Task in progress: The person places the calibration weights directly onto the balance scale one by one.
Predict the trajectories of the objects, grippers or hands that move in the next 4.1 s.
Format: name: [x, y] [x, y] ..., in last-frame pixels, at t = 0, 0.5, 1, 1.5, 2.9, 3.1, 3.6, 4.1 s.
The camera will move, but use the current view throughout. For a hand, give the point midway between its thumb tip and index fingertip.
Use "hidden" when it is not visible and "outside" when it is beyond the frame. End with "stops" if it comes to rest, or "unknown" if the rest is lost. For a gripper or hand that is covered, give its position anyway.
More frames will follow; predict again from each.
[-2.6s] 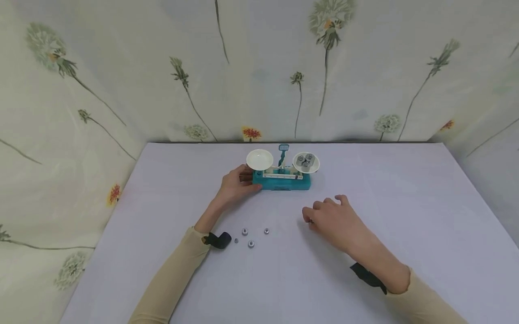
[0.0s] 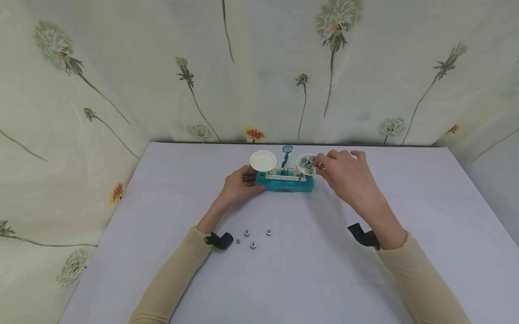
right hand: [326, 171] [325, 169] [324, 170] [324, 170] [332, 173] [334, 173] stops

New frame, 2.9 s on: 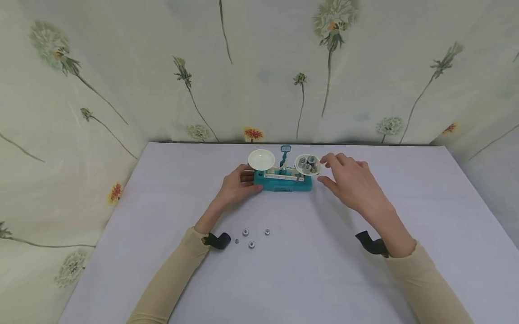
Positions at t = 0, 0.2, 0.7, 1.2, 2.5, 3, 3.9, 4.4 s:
left hand: [268, 178] [267, 176] [265, 177] [263, 180] [265, 203] [267, 212] [268, 215] [273, 219]
right hand: [330, 172] [332, 173] [335, 175] [333, 176] [319, 180] stops

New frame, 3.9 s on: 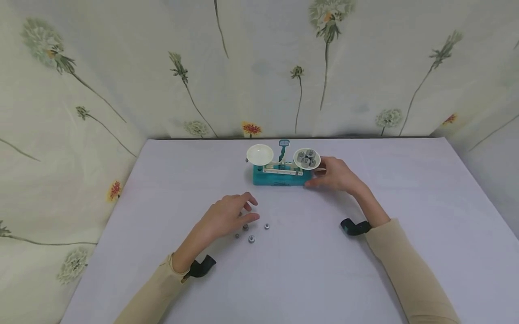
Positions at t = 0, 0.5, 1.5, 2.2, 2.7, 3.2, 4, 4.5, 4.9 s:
small silver calibration weight: [267, 226] [267, 226] [267, 226] [267, 226] [267, 220] [268, 213] [262, 195] [260, 180] [258, 169]
left hand: [268, 210] [273, 214] [280, 223] [280, 225] [280, 222] [278, 215] [277, 197] [275, 184] [271, 172]

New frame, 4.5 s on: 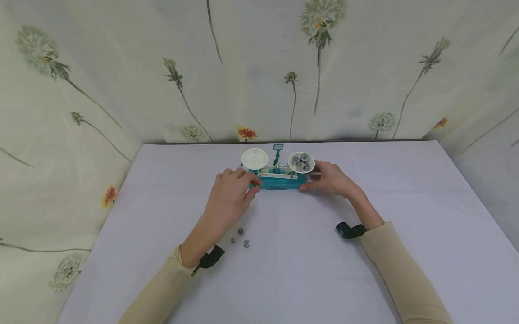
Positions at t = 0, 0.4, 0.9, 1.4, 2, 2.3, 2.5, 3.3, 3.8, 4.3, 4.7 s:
small silver calibration weight: [255, 184] [252, 173] [251, 163] stops
left hand: [270, 187] [266, 175] [264, 164] [263, 160] [264, 159] [264, 159] [262, 159] [259, 167] [258, 182] [260, 201] [259, 207]

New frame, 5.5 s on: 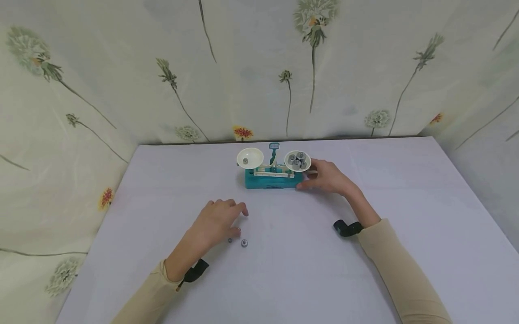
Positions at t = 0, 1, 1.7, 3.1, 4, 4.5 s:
medium silver calibration weight: hidden [240, 225] [243, 206] [240, 167] [239, 160] [239, 157]
left hand: [254, 223] [251, 223] [254, 207] [254, 170] [253, 163] [252, 159]

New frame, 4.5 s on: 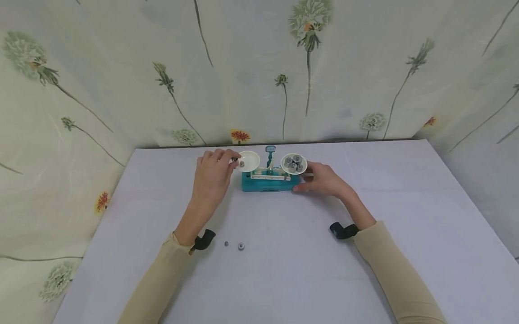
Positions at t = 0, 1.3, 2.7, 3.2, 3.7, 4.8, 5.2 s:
left hand: [249, 161] [253, 157] [254, 163] [262, 173] [263, 179] [266, 194] [268, 206]

